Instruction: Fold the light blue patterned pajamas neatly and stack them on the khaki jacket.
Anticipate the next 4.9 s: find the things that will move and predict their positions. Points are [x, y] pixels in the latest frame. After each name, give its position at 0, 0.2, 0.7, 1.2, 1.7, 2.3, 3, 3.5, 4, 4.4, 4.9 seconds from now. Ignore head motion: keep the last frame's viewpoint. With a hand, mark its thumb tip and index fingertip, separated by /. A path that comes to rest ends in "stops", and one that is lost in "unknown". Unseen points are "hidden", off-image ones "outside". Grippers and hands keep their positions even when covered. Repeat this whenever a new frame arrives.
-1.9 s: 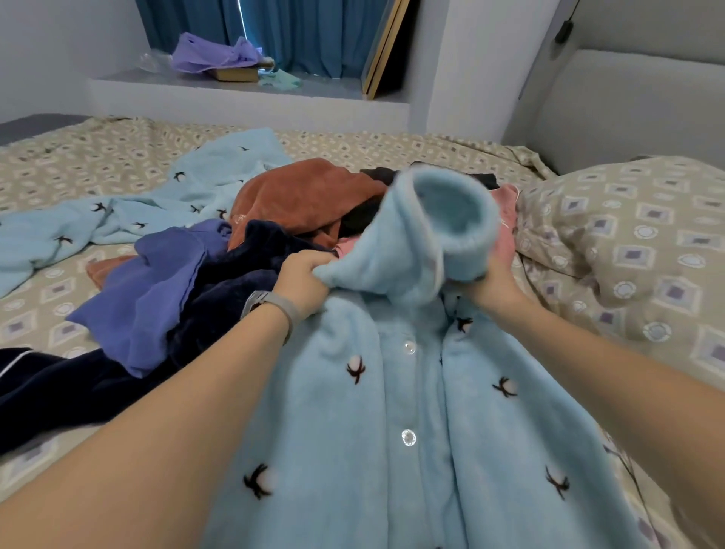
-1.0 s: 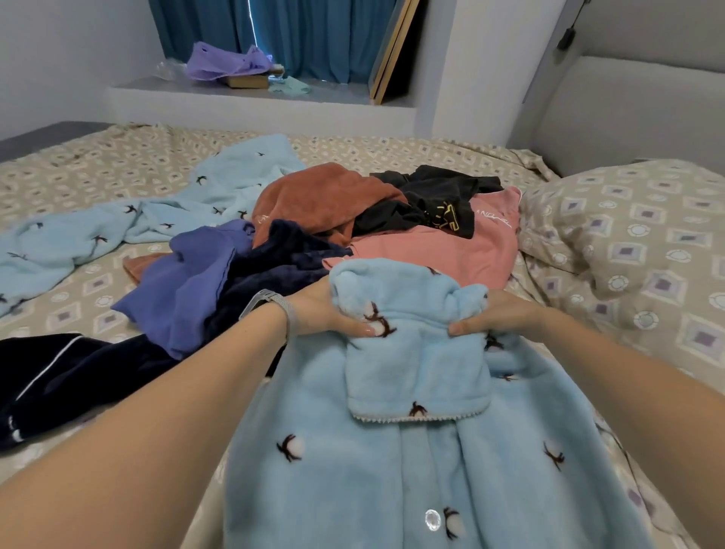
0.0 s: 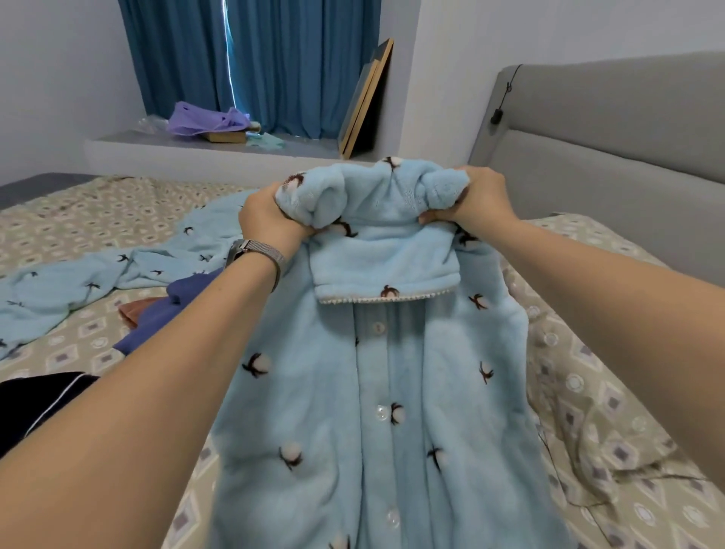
light blue patterned pajama top: [383, 391] [368, 358] [376, 400] [394, 492] [392, 516] [393, 518] [389, 512] [390, 514] [390, 510] [387, 504] [389, 500]
left hand: [318, 217]/[303, 201] [332, 185]/[294, 164] [340, 304]/[328, 260] [302, 474]/[330, 449] outside outside [281, 514]/[287, 547] outside [261, 418]/[226, 429] [234, 400]/[239, 429] [259, 367]/[263, 391]
right hand: [415, 216]/[434, 191] [413, 193]/[435, 172] [417, 304]/[425, 279] [461, 472]/[462, 448] outside [462, 547]/[448, 514] [500, 486]/[492, 481] [528, 514]/[521, 517] [503, 417]/[498, 428] [500, 400]/[495, 398] [495, 376]/[493, 379]

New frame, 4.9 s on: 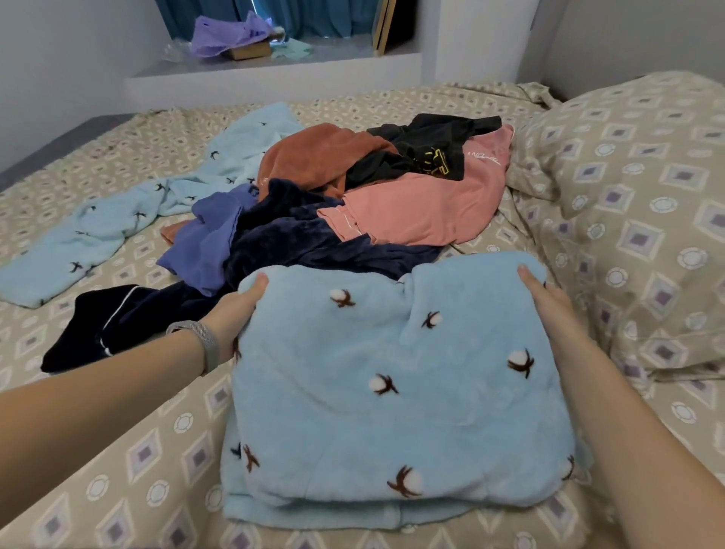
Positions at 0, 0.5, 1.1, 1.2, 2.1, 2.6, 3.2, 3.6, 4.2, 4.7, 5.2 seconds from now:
light blue patterned pajama top: [397, 387] [399, 394] [401, 400] [403, 402] [398, 393] [397, 393] [398, 391] [398, 389] [400, 392] [398, 401] [397, 401]
left hand: [267, 272]/[277, 294] [290, 389]/[301, 388] [280, 413]/[292, 414] [247, 419]/[255, 420] [261, 406]/[242, 418] [265, 346]/[258, 368] [263, 282]/[253, 320] [241, 292]/[231, 319] [266, 404]/[264, 427] [232, 467]/[224, 474] [267, 491]/[259, 472]
right hand: [518, 275]/[518, 278] [535, 330]/[522, 350] [538, 423]/[547, 398] [544, 421]/[557, 397] [574, 406]/[575, 422] [534, 336]/[530, 365] [535, 275]/[526, 304] [526, 289]/[534, 304] [533, 370]/[537, 384] [579, 429]/[577, 426] [550, 478]/[549, 450]

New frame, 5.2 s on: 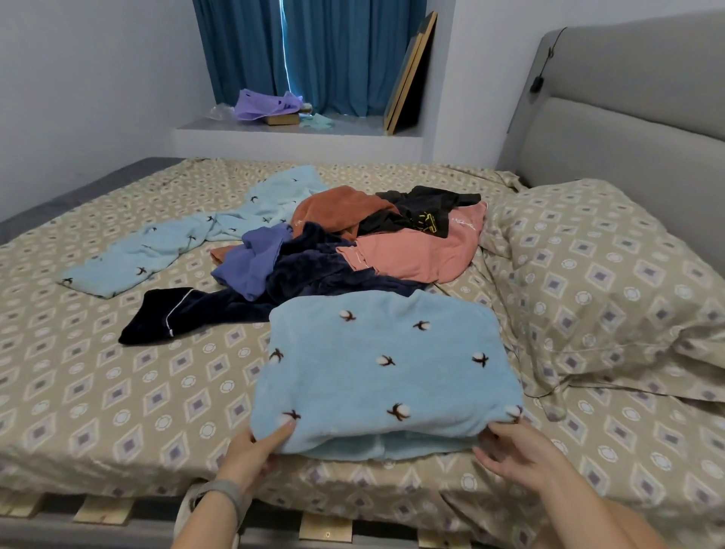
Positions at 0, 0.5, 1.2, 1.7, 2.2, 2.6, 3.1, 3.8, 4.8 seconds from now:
light blue patterned pajama top: [387, 371] [384, 371] [385, 374] [393, 374] [387, 375] [388, 381] [388, 377] [390, 375] [317, 345]
left hand: [298, 417]/[286, 416] [270, 400]/[273, 421] [259, 387]/[261, 400] [283, 370]/[279, 354] [371, 329]/[369, 306] [326, 317]/[307, 300] [369, 399]/[353, 377] [387, 395]/[384, 368] [264, 316]/[299, 324]
right hand: [486, 431]/[486, 412] [482, 416]/[481, 412] [519, 394]/[515, 405] [493, 382]/[511, 362] [394, 328]/[387, 307] [444, 316]/[463, 308] [386, 415]/[390, 377] [459, 374]/[473, 375] [268, 314]/[290, 311]

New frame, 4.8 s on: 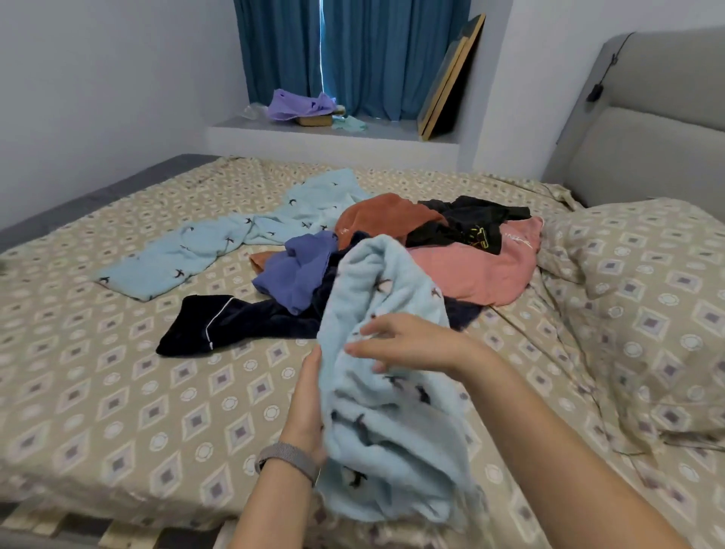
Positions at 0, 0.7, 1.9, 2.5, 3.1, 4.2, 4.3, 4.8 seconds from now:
light blue patterned pajama top: [391, 385] [367, 398] [370, 402] [383, 403] [374, 408] [379, 403] stops
left hand: [328, 344]/[364, 355] [339, 425]/[322, 427] [300, 343]/[285, 351] [345, 458]/[327, 395] [291, 466]/[279, 474] [402, 461]/[407, 402] [400, 460]/[405, 405] [380, 466]/[391, 444]
right hand: [343, 349]/[359, 341] [360, 375]/[355, 343] [366, 419]/[371, 366] [500, 476]/[481, 466] [473, 474]/[461, 448] [469, 523]/[457, 496] [460, 533]/[449, 503] [416, 500]/[420, 459]

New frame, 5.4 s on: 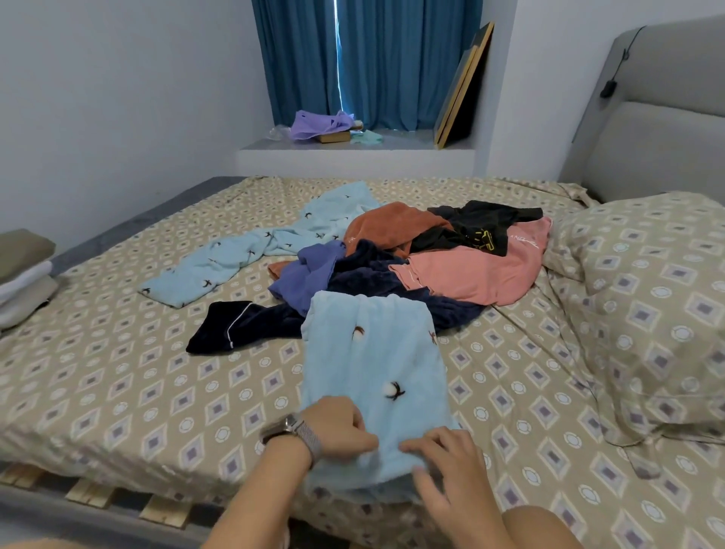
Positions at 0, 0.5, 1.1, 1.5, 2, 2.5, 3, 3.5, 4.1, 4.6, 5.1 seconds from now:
light blue patterned pajama top: [374, 391] [379, 386] [376, 393] [367, 395] [370, 394] [372, 394] [291, 402] outside outside outside outside
left hand: [369, 440]/[358, 451] [340, 309]/[332, 332] [307, 326]/[302, 340] [372, 382]/[357, 349] [359, 368]/[312, 373] [349, 369]/[351, 384] [261, 365]/[250, 348] outside outside outside outside
right hand: [414, 468]/[401, 449] [442, 321]/[441, 315] [418, 308]/[422, 312] [376, 385]/[390, 347] [393, 381]/[444, 367] [402, 376]/[401, 377] [352, 379]/[350, 364] outside/[107, 387] outside outside outside

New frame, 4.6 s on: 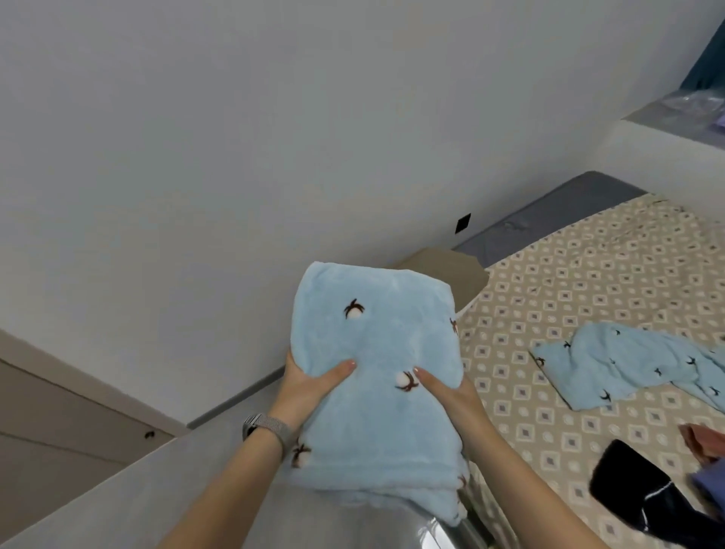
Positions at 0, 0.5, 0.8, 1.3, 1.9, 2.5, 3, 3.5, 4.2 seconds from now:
light blue patterned pajama top: [379, 385] [416, 272] [425, 244] [431, 259] [431, 261] [434, 272] [452, 266] stops
light blue patterned pajama pants: [646, 360] [646, 360] [646, 360] [646, 360] [646, 360] [646, 360] [646, 360] [699, 362] [724, 362]
left hand: [355, 363]/[323, 332] [404, 260]/[389, 248] [417, 233]/[407, 228] [423, 254]/[422, 257] [439, 268]/[439, 256] [444, 276]/[445, 264] [490, 275]/[498, 271] [535, 351]/[538, 354] [589, 352]/[550, 337]
right hand: [413, 371]/[422, 353] [440, 273]/[453, 269] [444, 253]/[458, 252] [442, 262]/[459, 268] [446, 254]/[461, 249] [450, 263]/[465, 260] [508, 320]/[510, 322] [589, 391]/[606, 408] [548, 373]/[540, 366]

